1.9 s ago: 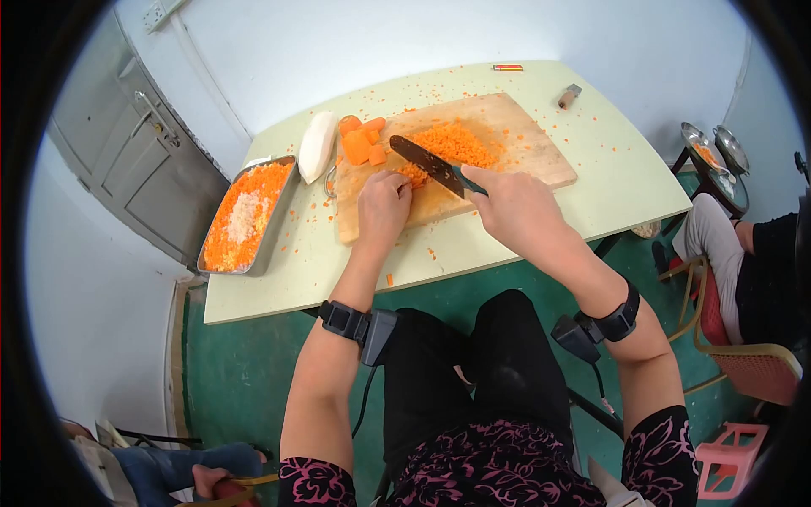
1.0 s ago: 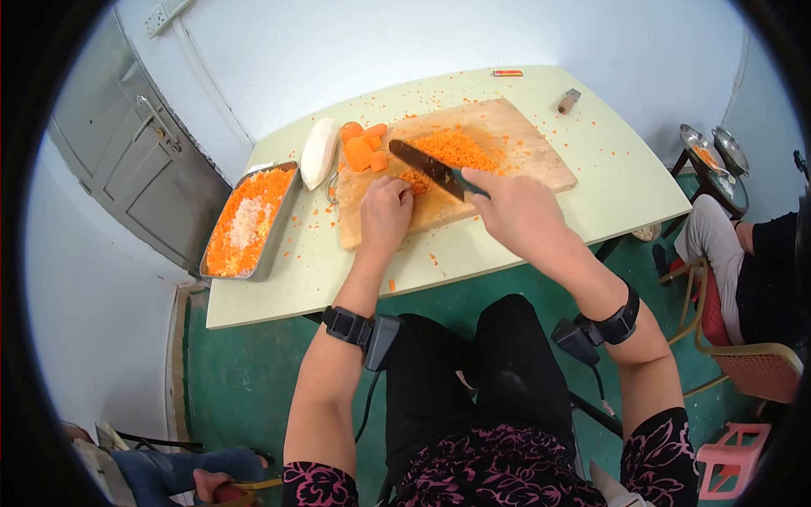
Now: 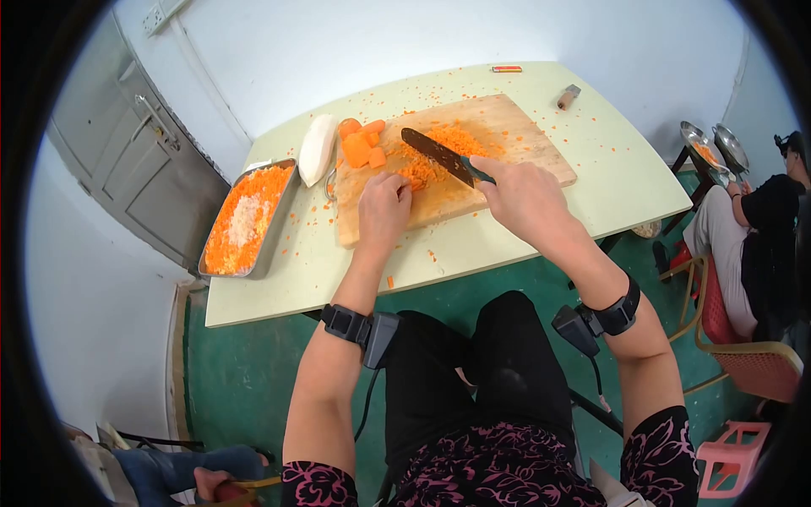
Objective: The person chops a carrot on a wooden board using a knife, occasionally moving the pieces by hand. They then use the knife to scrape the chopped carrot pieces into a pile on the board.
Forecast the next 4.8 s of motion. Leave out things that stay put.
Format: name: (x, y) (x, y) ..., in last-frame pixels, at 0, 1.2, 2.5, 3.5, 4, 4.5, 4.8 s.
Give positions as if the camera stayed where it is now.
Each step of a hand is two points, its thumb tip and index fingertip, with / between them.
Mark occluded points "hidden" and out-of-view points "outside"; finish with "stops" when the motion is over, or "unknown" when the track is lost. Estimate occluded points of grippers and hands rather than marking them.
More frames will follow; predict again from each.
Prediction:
black kitchen knife with teal handle: (450, 160) (433, 181) (424, 172) (430, 179) (458, 166) (463, 161) (463, 160)
left hand: (405, 186)/(404, 182) (403, 187)/(401, 184) (401, 188)/(402, 185) (403, 188)/(401, 185) (399, 184)/(400, 179) (378, 230)/(372, 221) (396, 287)/(388, 276)
right hand: (487, 186)/(481, 161) (468, 208)/(465, 184) (467, 208)/(462, 183) (469, 205)/(462, 179) (494, 188)/(493, 159) (499, 191)/(512, 187) (500, 191)/(515, 188)

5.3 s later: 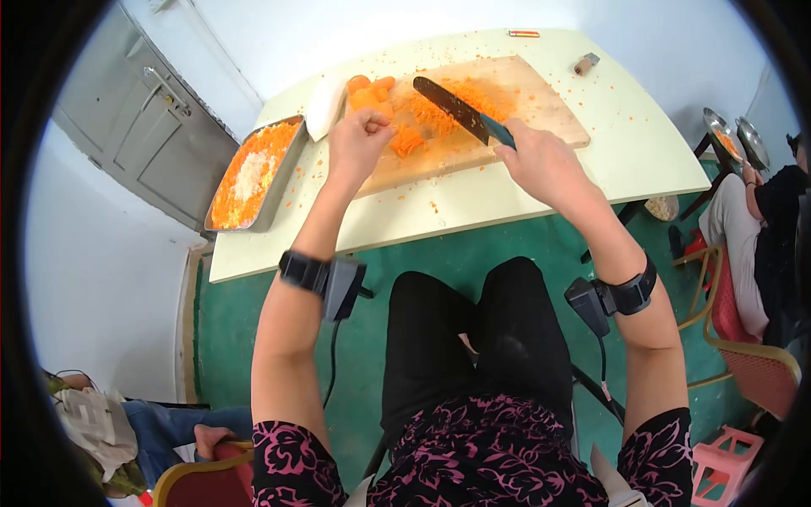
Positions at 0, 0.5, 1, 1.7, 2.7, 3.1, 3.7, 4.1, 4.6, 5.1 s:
black kitchen knife with teal handle: (464, 113) (462, 114) (461, 112) (446, 119) (421, 115) (426, 131) (424, 130) (421, 109) (436, 105) (436, 111)
left hand: (390, 126)/(383, 125) (389, 122)/(393, 118) (403, 128)/(402, 130) (410, 148)/(398, 137) (407, 147)/(404, 143) stops
right hand: (503, 147)/(515, 139) (501, 151)/(515, 148) (500, 152)/(512, 143) (487, 157)/(490, 133) (466, 154)/(455, 119) (467, 152)/(459, 124) (461, 152)/(452, 125) (463, 147)/(456, 121) (477, 140)/(468, 114) (475, 139)/(467, 113)

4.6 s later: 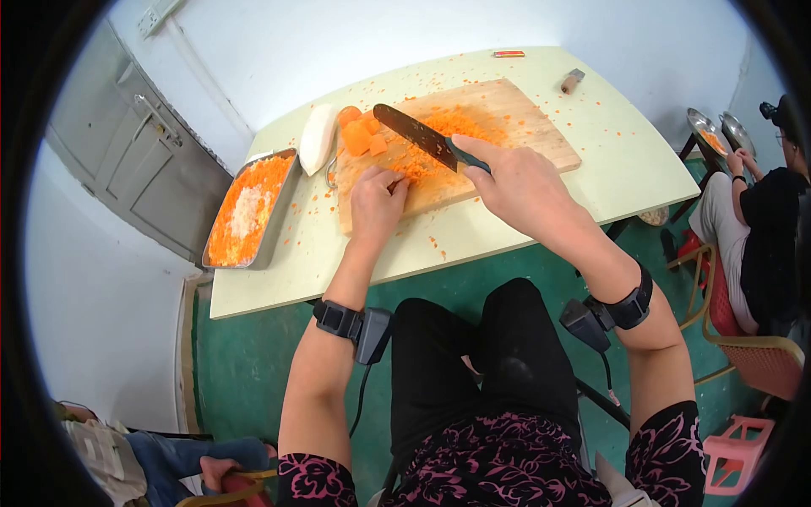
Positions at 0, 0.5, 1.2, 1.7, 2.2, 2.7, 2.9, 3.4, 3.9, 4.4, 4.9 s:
black kitchen knife with teal handle: (432, 142) (432, 148) (418, 156) (408, 150) (415, 166) (414, 169) (408, 154) (404, 151) (412, 166) (405, 167) (413, 149)
right hand: (474, 176)/(464, 150) (472, 175)/(462, 148) (462, 183)/(455, 156) (455, 181)/(446, 155) (455, 186)/(447, 162) (448, 191)/(439, 166) (450, 181)/(439, 154) (446, 177)/(437, 151) (446, 187)/(437, 164) (433, 192)/(422, 163) (457, 172)/(444, 143)

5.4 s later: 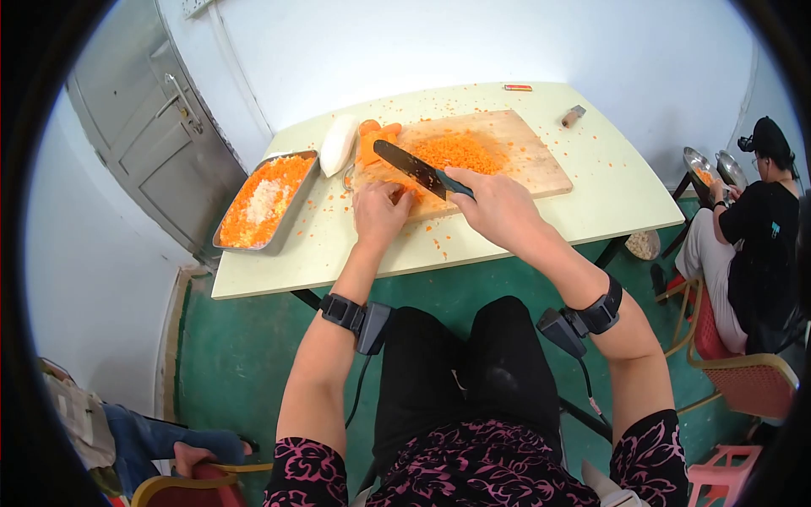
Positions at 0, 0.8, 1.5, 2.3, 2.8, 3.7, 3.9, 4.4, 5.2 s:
black kitchen knife with teal handle: (423, 174) (416, 164) (418, 173) (412, 169) (412, 173) (403, 175) (411, 159) (435, 169) (434, 169)
left hand: (406, 195)/(401, 190) (401, 194)/(400, 192) (399, 193)/(396, 189) (399, 192)/(397, 188) (400, 192)/(399, 186) (402, 193)/(402, 191) (391, 182)/(387, 177) (407, 195)/(406, 188) (406, 194)/(406, 192)
right hand: (458, 198)/(453, 174) (451, 193)/(447, 168) (449, 190)/(444, 166) (444, 194)/(442, 173) (442, 194)/(439, 172) (427, 199)/(424, 177) (439, 179)/(438, 156) (471, 190)/(468, 170) (470, 190)/(464, 171)

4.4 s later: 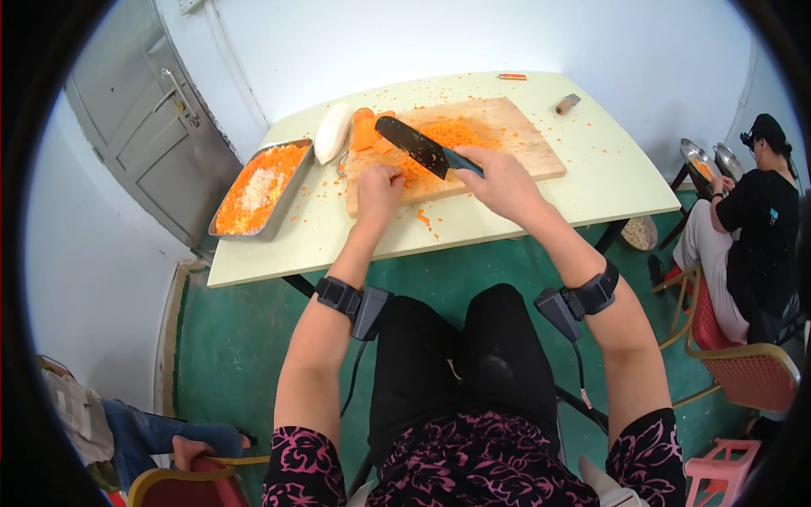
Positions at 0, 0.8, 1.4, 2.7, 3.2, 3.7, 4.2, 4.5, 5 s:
black kitchen knife with teal handle: (426, 151) (425, 151) (431, 156) (414, 148) (409, 155) (406, 163) (404, 162) (403, 161) (398, 151)
right hand: (462, 171)/(459, 151) (461, 171)/(455, 153) (465, 171)/(459, 154) (450, 173)/(447, 155) (444, 173)/(441, 156) (439, 176)/(435, 158) (435, 171)/(432, 154) stops

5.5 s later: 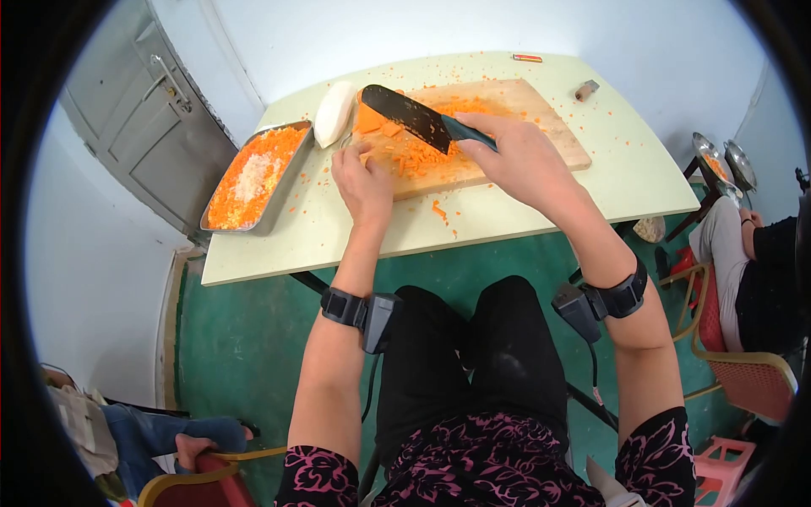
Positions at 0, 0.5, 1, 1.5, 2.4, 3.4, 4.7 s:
black kitchen knife with teal handle: (424, 124) (420, 142) (413, 150) (409, 151) (411, 151) (411, 141) (404, 153)
left hand: (367, 163)/(365, 150) (397, 168)/(391, 167) (398, 167)/(393, 164) (355, 162)/(339, 144) (348, 158)/(323, 142) (352, 158)/(327, 142) (344, 158)/(312, 145)
right hand: (469, 144)/(464, 124) (462, 164)/(457, 143) (449, 167)/(447, 146) (446, 168)/(443, 145) (448, 167)/(443, 145) (446, 160)/(443, 140) (448, 169)/(442, 140)

